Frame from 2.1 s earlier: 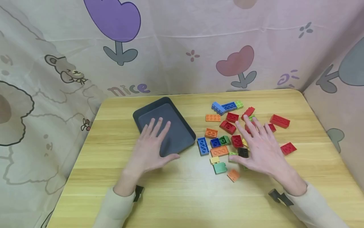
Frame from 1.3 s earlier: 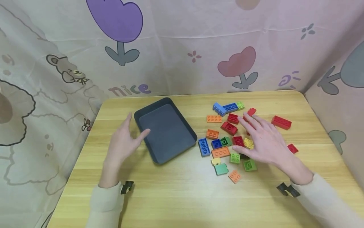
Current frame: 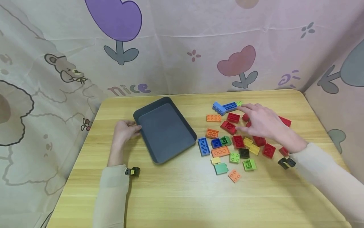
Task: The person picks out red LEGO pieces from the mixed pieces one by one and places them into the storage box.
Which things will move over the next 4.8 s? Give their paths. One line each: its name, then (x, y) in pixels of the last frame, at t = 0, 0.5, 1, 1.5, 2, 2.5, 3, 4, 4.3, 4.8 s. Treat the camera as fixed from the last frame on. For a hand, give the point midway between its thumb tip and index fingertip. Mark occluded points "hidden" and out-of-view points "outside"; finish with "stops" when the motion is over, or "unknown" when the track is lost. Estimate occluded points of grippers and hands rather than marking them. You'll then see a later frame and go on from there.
red LEGO brick: (233, 118) (233, 118) (233, 118) (233, 118) (233, 117) (233, 116) (233, 115) (230, 112) (224, 109) (213, 109)
right hand: (235, 119) (232, 117) (230, 116) (228, 117) (230, 118) (230, 120) (230, 118) (227, 115) (221, 114) (209, 111)

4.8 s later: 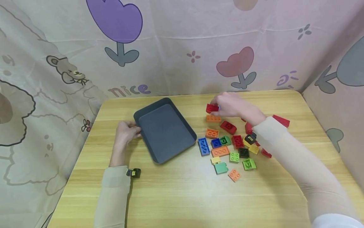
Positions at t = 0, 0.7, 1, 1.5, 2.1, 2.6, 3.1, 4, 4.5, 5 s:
red LEGO brick: (213, 108) (197, 109) (187, 108) (173, 109) (163, 113) (153, 115) (148, 118) stops
right hand: (209, 111) (192, 112) (183, 111) (169, 111) (158, 114) (149, 117) (144, 119) (144, 122) (144, 121) (147, 114)

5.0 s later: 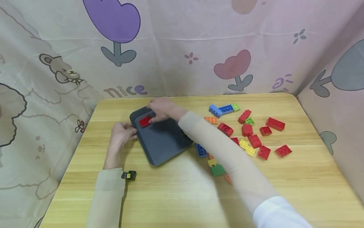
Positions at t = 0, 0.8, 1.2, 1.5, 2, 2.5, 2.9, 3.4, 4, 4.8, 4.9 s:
right hand: (143, 115) (161, 101) (174, 97) (181, 94) (200, 92) (212, 102) (220, 114) (222, 124) (222, 131) stops

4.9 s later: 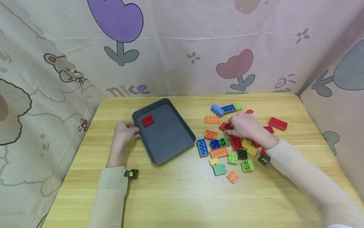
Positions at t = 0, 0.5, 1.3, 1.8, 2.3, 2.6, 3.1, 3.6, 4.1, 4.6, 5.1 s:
long red LEGO brick: (226, 127) (226, 127) (225, 123) (219, 120) (211, 116) (207, 116) (200, 113) (192, 109) (186, 107) (176, 106) (168, 109)
right hand: (225, 132) (224, 131) (223, 126) (217, 123) (211, 120) (205, 118) (198, 115) (190, 111) (185, 108) (175, 108) (167, 110)

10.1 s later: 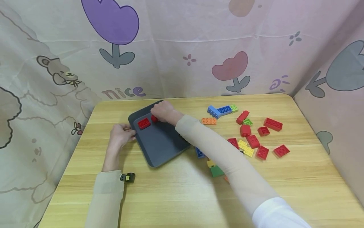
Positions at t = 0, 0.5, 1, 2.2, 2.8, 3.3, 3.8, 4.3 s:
right hand: (154, 116) (152, 118) (156, 114) (182, 104) (202, 105) (218, 103) (230, 105) (236, 111)

